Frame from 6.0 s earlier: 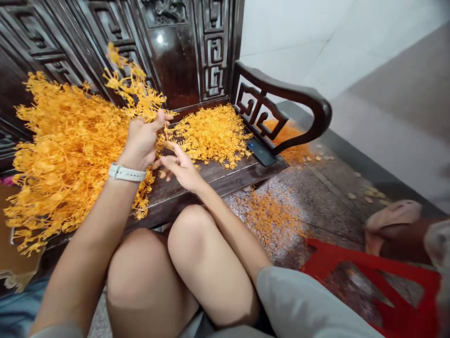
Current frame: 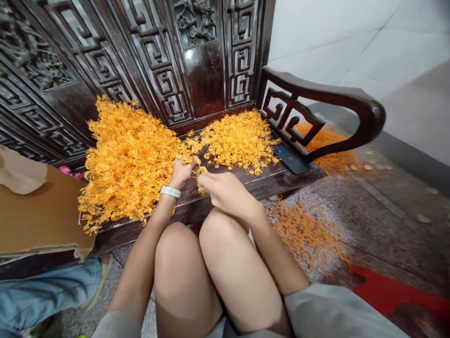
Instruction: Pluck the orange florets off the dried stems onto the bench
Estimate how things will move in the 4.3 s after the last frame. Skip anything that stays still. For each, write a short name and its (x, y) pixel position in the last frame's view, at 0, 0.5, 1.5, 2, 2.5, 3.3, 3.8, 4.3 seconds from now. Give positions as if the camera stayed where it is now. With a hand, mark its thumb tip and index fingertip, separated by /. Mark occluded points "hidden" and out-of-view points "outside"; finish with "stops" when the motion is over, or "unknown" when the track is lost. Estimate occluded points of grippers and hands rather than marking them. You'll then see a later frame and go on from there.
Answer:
orange floret stem: (191, 158) (185, 159) (192, 165) (185, 164) (187, 161) (192, 155) (188, 150) (181, 154)
left hand: (198, 158)/(194, 161) (182, 151)/(181, 156) (206, 167)/(194, 171) (185, 159)/(181, 164) unknown

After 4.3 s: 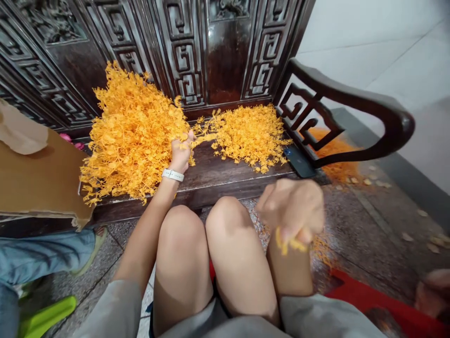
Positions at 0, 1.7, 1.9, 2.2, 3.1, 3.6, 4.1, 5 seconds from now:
orange floret stem: (194, 139) (205, 147) (198, 132) (205, 135) (222, 146) (202, 137) (201, 135) (216, 146)
left hand: (197, 128)/(193, 139) (206, 138)/(202, 147) (204, 133)/(199, 143) (214, 135)/(212, 145) (235, 159)/(231, 157) (212, 143)/(207, 144) (207, 135)/(206, 142) (230, 153)/(224, 155)
right hand: (315, 237)/(301, 251) (259, 230)/(247, 224) (244, 171)/(239, 173) (222, 161)/(223, 153) (241, 147)/(243, 161) (278, 236)/(264, 231) (282, 135)/(240, 147) (229, 154)/(228, 159)

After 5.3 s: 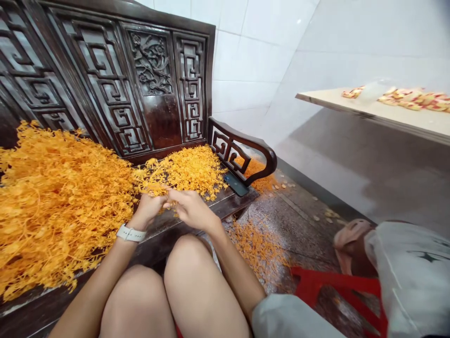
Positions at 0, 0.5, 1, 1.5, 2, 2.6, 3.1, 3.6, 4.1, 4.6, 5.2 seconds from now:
orange floret stem: (157, 184) (151, 181) (145, 179) (144, 184) (140, 185) (138, 179) (142, 184) (145, 184) (141, 183) (136, 179) (138, 180)
right hand: (177, 204)/(170, 207) (182, 211)/(170, 213) (170, 186)/(170, 185) (158, 190)/(160, 191) (154, 195)/(162, 204) (197, 163)/(163, 164) (168, 182)/(172, 179) (163, 185)/(168, 187) (159, 193)/(172, 195) (156, 237)/(163, 239) (163, 185)/(163, 191)

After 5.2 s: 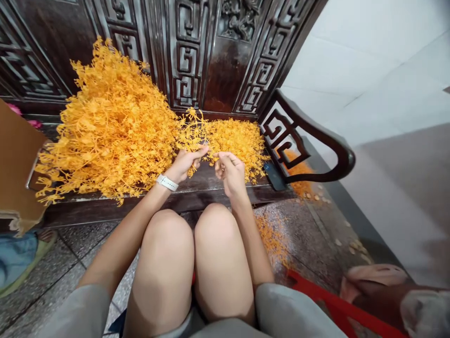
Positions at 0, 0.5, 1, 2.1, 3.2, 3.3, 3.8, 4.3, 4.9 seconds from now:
orange floret stem: (193, 139) (181, 138) (192, 141) (195, 156) (200, 129) (205, 123) (230, 156) (223, 141) (239, 149)
left hand: (211, 148)/(204, 155) (193, 142)/(186, 148) (208, 150)/(201, 162) (196, 138)/(198, 138) (210, 121)/(214, 129) (217, 114)/(218, 124) (256, 150)/(238, 149) (233, 105)/(231, 112) (243, 144)/(244, 130)
right hand: (220, 153)/(215, 158) (210, 240)/(208, 246) (237, 152)/(229, 152) (212, 180)/(211, 172) (227, 162)/(227, 157) (233, 163)/(231, 161) (240, 158)/(233, 157) (252, 156)/(248, 160) (238, 157)/(234, 165)

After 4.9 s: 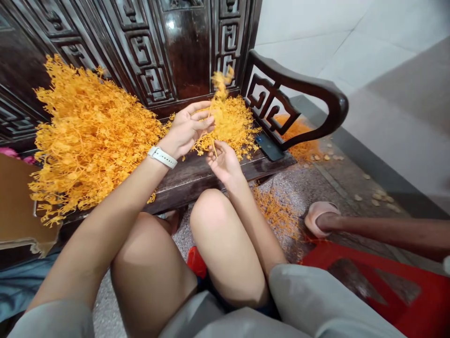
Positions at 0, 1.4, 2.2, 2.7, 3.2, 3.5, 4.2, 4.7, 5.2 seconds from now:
orange floret stem: (212, 127) (203, 145) (200, 146) (203, 158) (204, 164) (201, 162) (188, 151) (188, 150) (194, 145)
left hand: (213, 121)/(211, 105) (199, 134)/(201, 131) (207, 121)/(203, 132) (215, 133)/(210, 139) (210, 141)/(202, 143) (205, 128)/(196, 133) (199, 126)/(195, 133) (200, 128)/(194, 136) (209, 127)/(205, 131)
right hand: (214, 136)/(215, 146) (201, 148)/(204, 158) (214, 129)/(213, 127) (209, 133)/(212, 140) (209, 131)/(210, 141) (213, 131)/(219, 139) (223, 118)/(225, 115) (230, 171)/(226, 169) (220, 126)/(218, 127)

